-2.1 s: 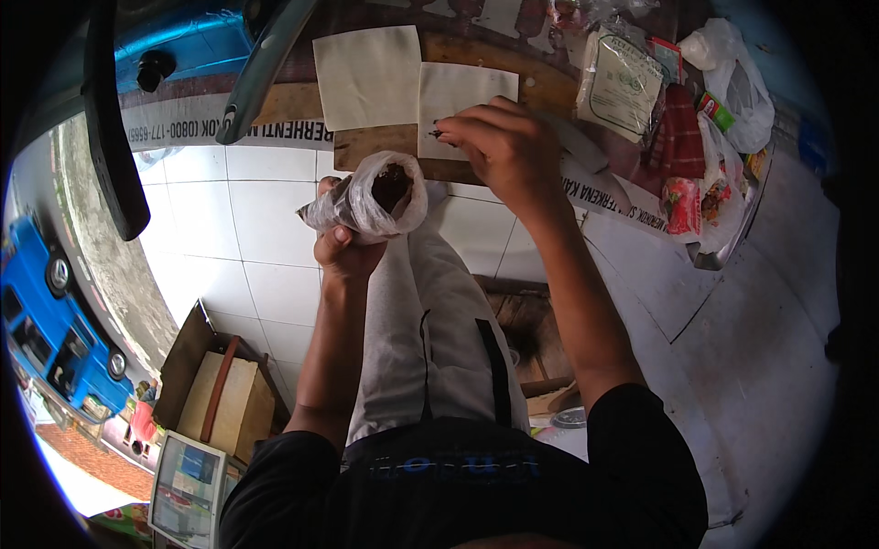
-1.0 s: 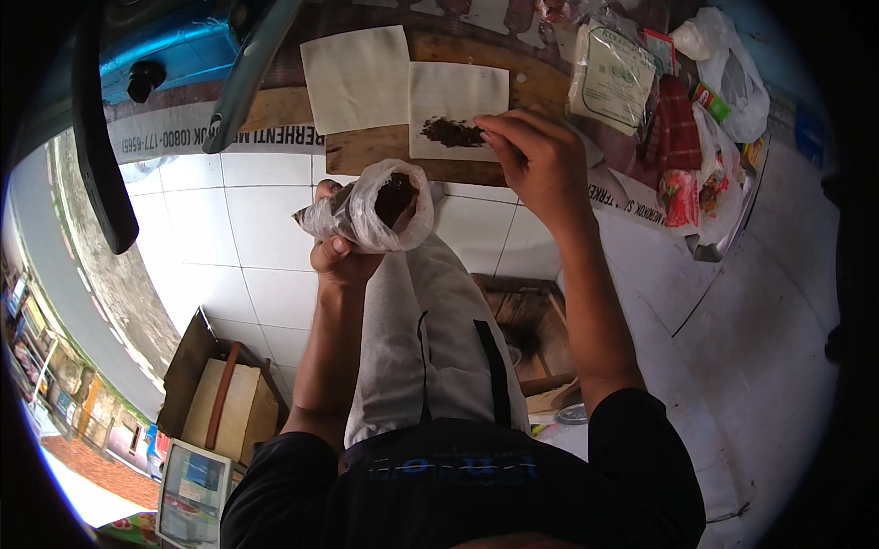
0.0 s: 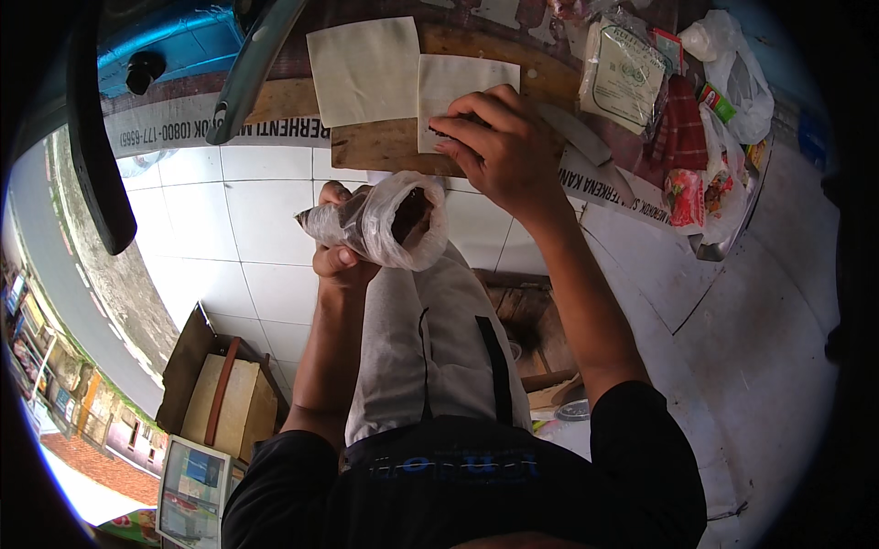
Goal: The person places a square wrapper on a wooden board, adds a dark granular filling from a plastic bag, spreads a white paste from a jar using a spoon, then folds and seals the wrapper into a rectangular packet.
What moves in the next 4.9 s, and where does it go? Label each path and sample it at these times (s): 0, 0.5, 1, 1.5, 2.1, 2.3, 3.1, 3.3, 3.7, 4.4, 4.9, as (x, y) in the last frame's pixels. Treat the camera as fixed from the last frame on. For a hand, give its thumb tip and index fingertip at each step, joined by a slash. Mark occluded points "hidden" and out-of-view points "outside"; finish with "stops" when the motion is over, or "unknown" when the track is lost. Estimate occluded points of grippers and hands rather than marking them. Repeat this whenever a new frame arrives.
left hand: (338, 261)/(337, 193) (339, 262)/(340, 190) (349, 261)/(353, 190) (352, 266)/(357, 194) (352, 268)/(357, 198) (353, 267)/(358, 199) stops
right hand: (444, 149)/(438, 123) (466, 150)/(464, 119) (468, 136)/(463, 93) (465, 143)/(446, 97) (454, 141)/(433, 92) (450, 147)/(426, 101) (461, 141)/(435, 98) (482, 138)/(462, 91) (507, 148)/(490, 100) (509, 144)/(499, 106) (495, 139)/(489, 104)

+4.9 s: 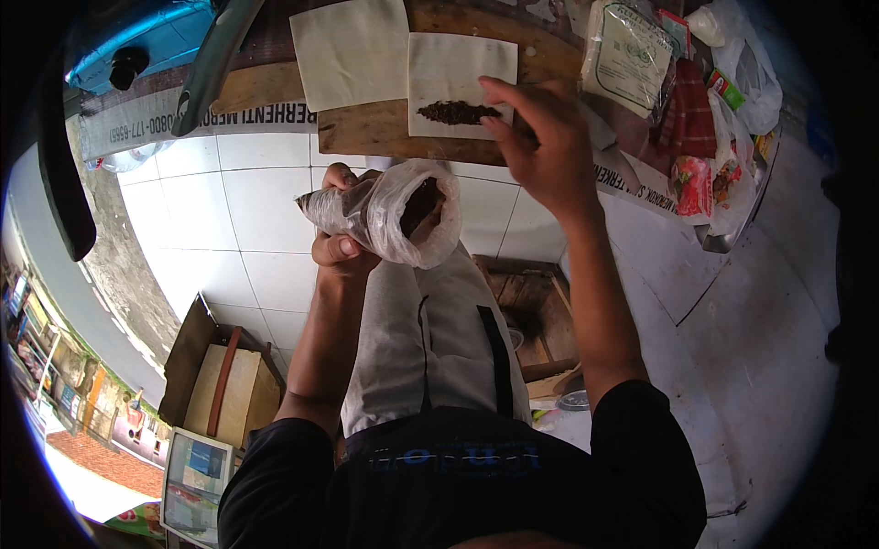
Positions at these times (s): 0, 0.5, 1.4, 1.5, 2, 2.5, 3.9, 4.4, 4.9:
clear plastic bag of dark filling: (385, 211) (387, 215) (415, 182) (414, 182) (393, 181) (381, 191) (388, 185) (440, 147) (508, 57)
left hand: (343, 249)/(346, 179) (348, 253)/(353, 177) (387, 221)/(388, 149) (387, 218)/(391, 147) (354, 214)/(355, 151) (330, 230)/(336, 160) (330, 231)/(337, 146) (388, 194)/(394, 109) (456, 76)/(443, 27)
right hand: (491, 121)/(484, 83) (459, 125)/(463, 99) (474, 197)/(473, 187) (483, 190)/(472, 177) (503, 108)/(507, 98) (495, 117)/(493, 103) (492, 113)/(487, 104) (462, 270)/(513, 167) (603, 100)/(631, 99)

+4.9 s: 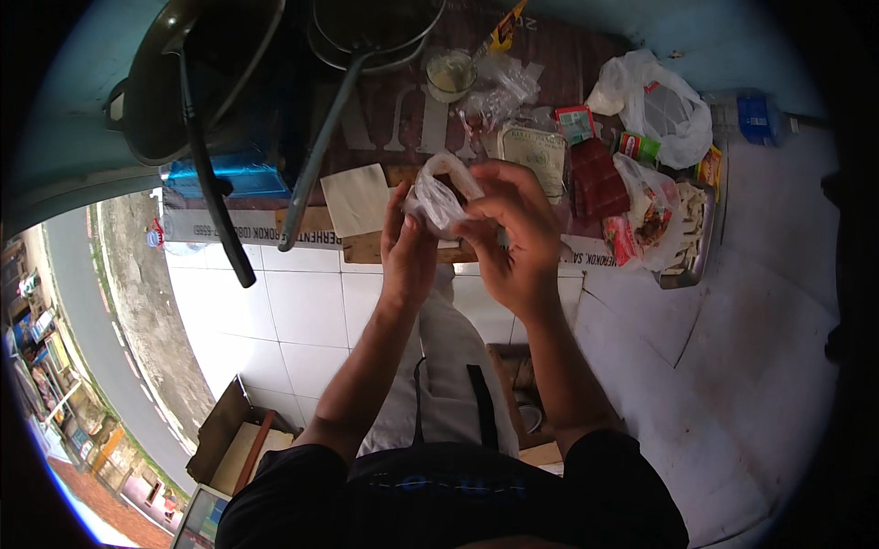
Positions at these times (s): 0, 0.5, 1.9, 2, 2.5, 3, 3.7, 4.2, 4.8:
clear plastic bag of dark filling: (439, 196) (413, 131) (622, 130) (626, 131) (635, 141) stops
glass jar of white paste: (448, 75) (448, 75) (448, 75) (448, 75) (448, 75) (450, 74) (386, 333) (344, 425) outside
metal spoon: (470, 65) (470, 65) hidden hidden hidden hidden (417, 354) outside hidden
left hand: (408, 216)/(407, 179) (420, 289)/(417, 267) (404, 260)/(398, 244) (398, 264)/(392, 249) (393, 258)/(387, 251) (387, 282)/(385, 270) (416, 319)/(399, 267) (403, 399)/(360, 333) (339, 529)/(233, 535)
right hand: (450, 224)/(468, 216) (422, 145)/(430, 138) (637, 122)/(644, 125) (642, 122)/(648, 123) (577, 109)/(603, 87) (430, 97)/(463, 61) (383, 342)/(407, 292) (382, 491)/(381, 494) outside

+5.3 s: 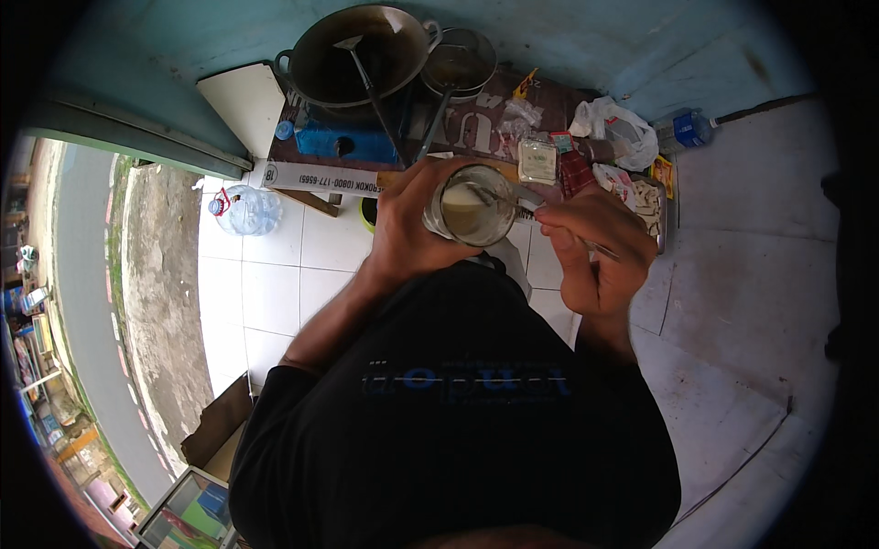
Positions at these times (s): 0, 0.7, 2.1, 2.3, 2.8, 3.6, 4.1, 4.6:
glass jar of white paste: (474, 205) (472, 205) (475, 180) (470, 188) (441, 227) (452, 229) stops
metal spoon: (525, 213) (531, 224) (531, 182) (525, 186) (499, 183) (490, 188) (488, 184) (487, 178)
left hand: (483, 229)/(468, 162) (493, 243)/(467, 166) (488, 209)/(465, 162) (482, 211)/(463, 169) (452, 239)/(439, 210) (458, 239)/(454, 214) stops
right hand: (539, 226)/(539, 210) (561, 273)/(569, 258) (571, 179)/(559, 181) (559, 183)/(548, 186) (521, 178)/(514, 182) (508, 183)/(503, 185) (506, 180)/(501, 182) (504, 178)/(500, 177)

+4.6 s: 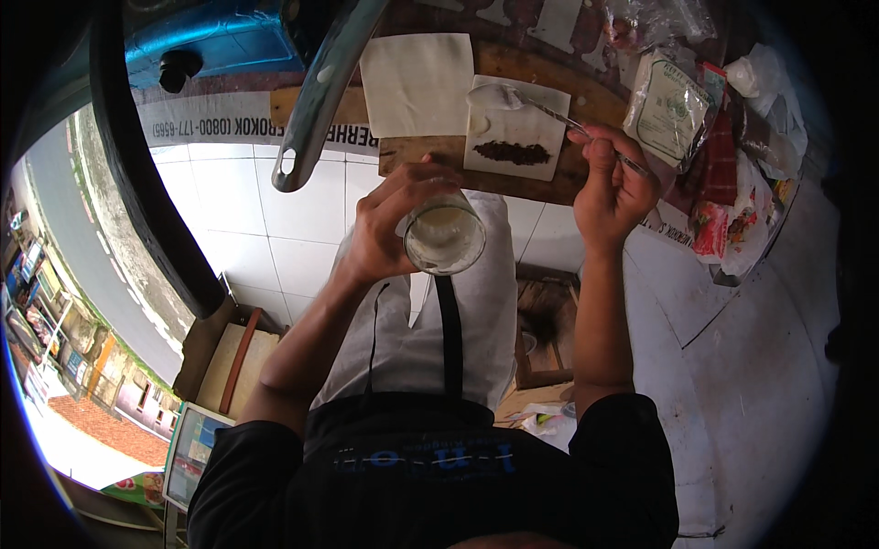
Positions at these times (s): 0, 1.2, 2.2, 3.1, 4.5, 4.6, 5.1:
glass jar of white paste: (444, 236) (445, 237) (447, 235) (448, 236) (439, 207) stops
metal spoon: (554, 117) (558, 114) (559, 109) (569, 116) (595, 132) stops
left hand: (458, 243)/(457, 189) (461, 247)/(460, 190) (464, 248)/(461, 186) (466, 252)/(460, 184) (465, 218)/(454, 152) stops
right hand: (596, 135)/(586, 125) (599, 130)/(592, 122) (604, 127)/(593, 119) (620, 147)/(609, 137) (632, 178)/(627, 161) (627, 178)/(620, 159) (616, 169)/(610, 149)

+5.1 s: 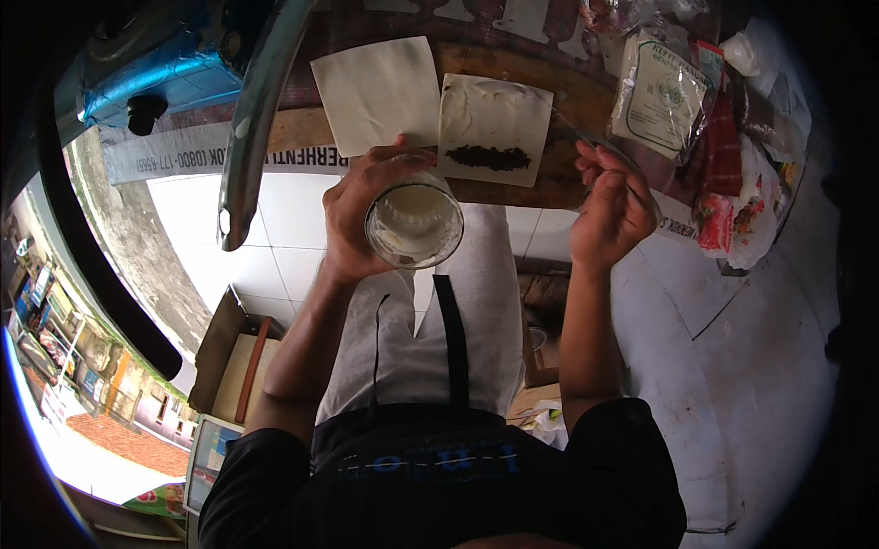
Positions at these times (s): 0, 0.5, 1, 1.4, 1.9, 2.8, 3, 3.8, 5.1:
metal spoon: (573, 128) (580, 126) (596, 129) (596, 131) (575, 139) (556, 138) (564, 140) (580, 134) (564, 148)
right hand: (605, 169)/(598, 146) (628, 187)/(619, 160) (640, 198)/(631, 170) (635, 190)/(627, 166) (611, 159)/(606, 151) (589, 155)/(587, 149) (600, 163)/(596, 153) (609, 182)/(604, 163) (604, 173)/(597, 162)

